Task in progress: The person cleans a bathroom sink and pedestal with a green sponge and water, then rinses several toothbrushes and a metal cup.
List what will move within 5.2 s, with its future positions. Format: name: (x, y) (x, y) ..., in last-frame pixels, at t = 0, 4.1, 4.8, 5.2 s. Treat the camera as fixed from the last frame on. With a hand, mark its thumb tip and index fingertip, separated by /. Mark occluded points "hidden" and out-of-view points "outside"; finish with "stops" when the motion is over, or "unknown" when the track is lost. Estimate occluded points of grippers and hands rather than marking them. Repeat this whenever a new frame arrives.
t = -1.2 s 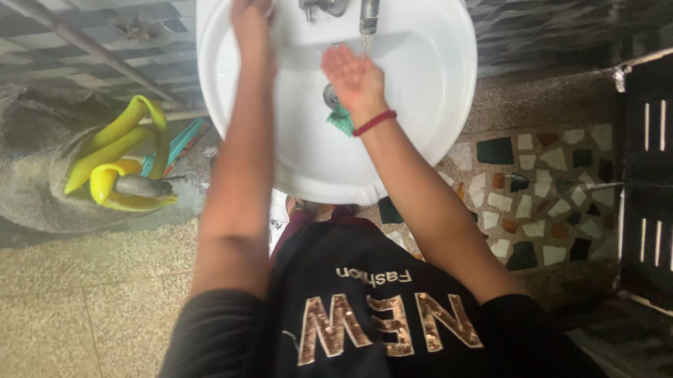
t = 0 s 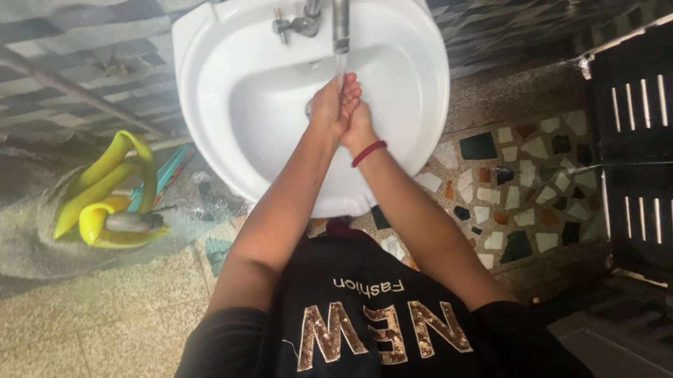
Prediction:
green sponge: (326, 129) (326, 129) (334, 124) (443, 70)
left hand: (340, 75)/(353, 78) (257, 161)/(251, 145) (337, 146)/(337, 139) (439, 105)/(436, 86)

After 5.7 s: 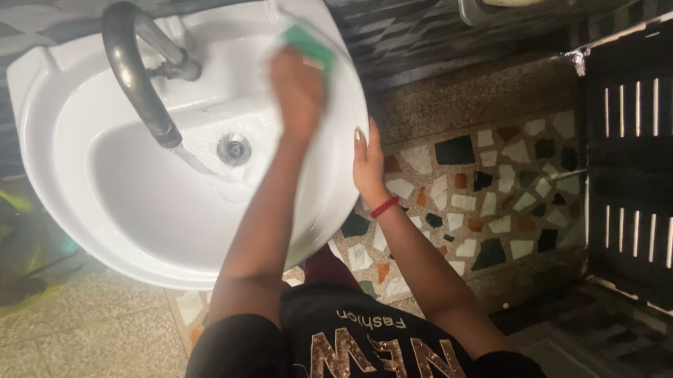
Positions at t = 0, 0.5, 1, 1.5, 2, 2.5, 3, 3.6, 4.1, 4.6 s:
green sponge: (309, 46) (219, 38) (245, 150) (233, 162) (220, 154) (132, 115) (134, 154) (155, 59) (194, 41) (163, 74)
left hand: (306, 61)/(301, 54) (245, 48)/(222, 34) (223, 148)/(236, 137) (227, 135)/(238, 129) (241, 148)/(237, 137) (157, 108)/(152, 100) (121, 135)/(144, 124) (160, 51)/(164, 50) outside (172, 26)/(182, 14)
right hand: (360, 134)/(370, 115) (359, 132)/(370, 113) (330, 139)/(343, 111) (250, 130)/(235, 129) (243, 120)/(223, 128) (244, 97)/(217, 82) (249, 93)/(217, 71) (223, 118)/(189, 98) (230, 127)/(200, 112) (240, 134)/(218, 129)

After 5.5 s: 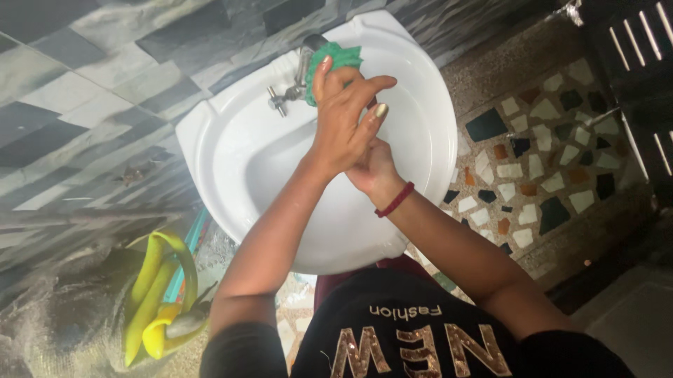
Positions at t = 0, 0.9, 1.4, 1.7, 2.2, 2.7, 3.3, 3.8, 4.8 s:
green sponge: (332, 65) (313, 68) (335, 82) (328, 134) (290, 61) (299, 118) (266, 111) (254, 69) (256, 138)
left hand: (377, 104)/(385, 83) (324, 64)/(306, 49) (346, 125)/(353, 117) (331, 169)/(343, 164) (309, 84)/(285, 59) (305, 140)/(305, 118) (259, 126)/(257, 95) (256, 103)/(260, 90) (268, 175)/(268, 145)
right hand: (362, 135)/(348, 131) (373, 148)/(364, 151) (360, 148)/(352, 152) (352, 148)/(341, 147) (350, 139)/(341, 140) (356, 116)/(340, 113) (351, 106)/(321, 99) (357, 119)/(326, 116) (356, 142)/(343, 134)

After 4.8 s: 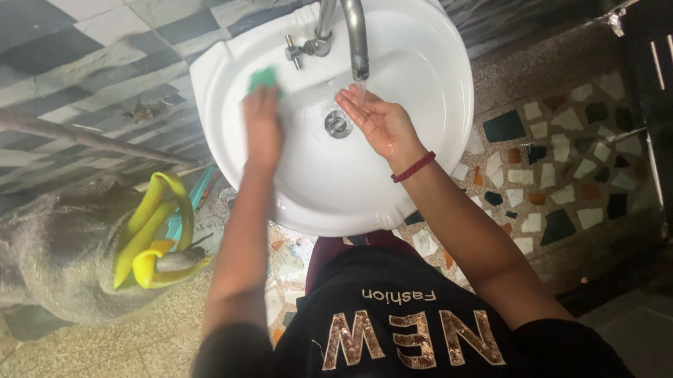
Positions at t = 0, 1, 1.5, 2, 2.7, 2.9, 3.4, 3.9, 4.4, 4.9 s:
green sponge: (264, 82) (453, 125) (442, 11) (379, 134) (368, 110) (361, 118) (328, 127) (350, 137) (328, 109) (323, 125)
white soap bottle with green pump: hidden hidden hidden hidden (393, 110) (386, 93) (361, 98) (365, 98) (375, 107) (360, 97)
left hand: (272, 123)/(275, 91) (445, 151)/(456, 136) (444, 38)/(450, 17) (373, 132)/(372, 123) (366, 131)/(363, 110) (363, 136)/(361, 112) (329, 113)/(334, 106) (332, 106)/(349, 121) (337, 120)/(330, 102) (343, 114)/(318, 95)
right hand: (366, 99)/(354, 91) (474, 120)/(480, 97) (532, 84)/(543, 68) unknown

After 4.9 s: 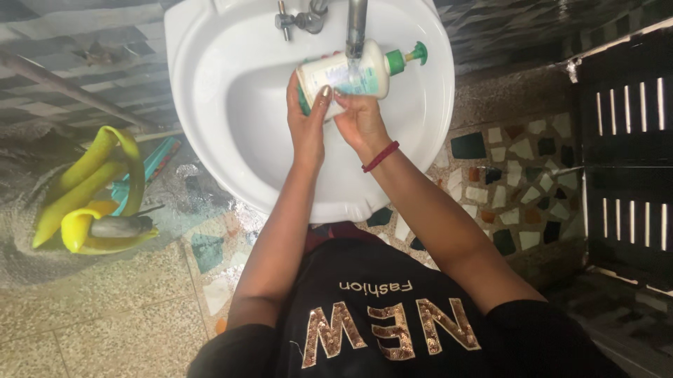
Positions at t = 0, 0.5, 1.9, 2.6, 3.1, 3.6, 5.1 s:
green sponge: (303, 101) (333, 127) (331, 121) (385, 109) outside outside (374, 107)
white soap bottle with green pump: (346, 77) (357, 76) outside stops
white and blue Sensodyne toothpaste tube: hidden hidden hidden outside outside outside (392, 77)
small tube with orange markings: hidden hidden hidden outside outside outside (387, 33)
left hand: (326, 93)/(303, 69) (333, 89)/(334, 107) (331, 109)/(331, 108) (383, 103)/(379, 91) outside outside (372, 101)/(360, 80)
right hand: (338, 97)/(340, 55) (342, 94)/(349, 73) (368, 27)/outside outside outside outside (410, 65)/(414, 40)

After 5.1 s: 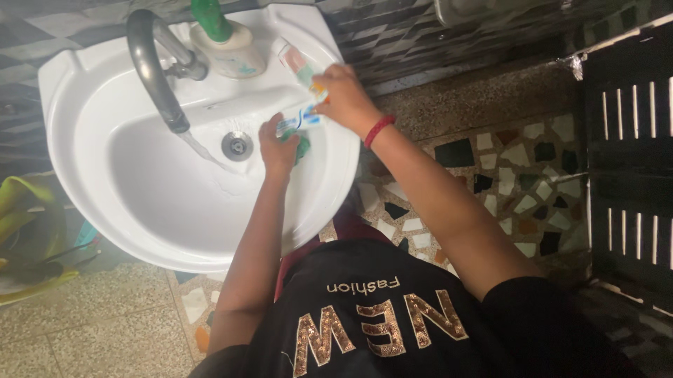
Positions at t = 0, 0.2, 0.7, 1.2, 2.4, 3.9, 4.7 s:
green sponge: (299, 145) (288, 152) (362, 84) (391, 79) (197, 179) (222, 174) (178, 170)
white and blue Sensodyne toothpaste tube: (298, 122) (302, 152) (219, 158) stops
small tube with orange markings: (302, 69) (308, 102) (252, 151) (252, 151) (252, 151) hidden hidden
bunch of toothbrushes: hidden hidden outside outside (284, 170) (248, 157) (262, 145)
metal cup: outside outside outside hidden (255, 139) (225, 146) (266, 104)
left hand: (295, 139)/(281, 118) (282, 145)/(276, 130) (356, 78)/(358, 70) (385, 64)/(384, 59) (188, 187)/(190, 163) (233, 180)/(225, 159) (190, 176)/(175, 155)
right hand: (316, 108)/(316, 83) (325, 137)/(321, 117) outside outside (286, 160)/(272, 151) (214, 134)/(230, 129) (268, 106)/(269, 111)

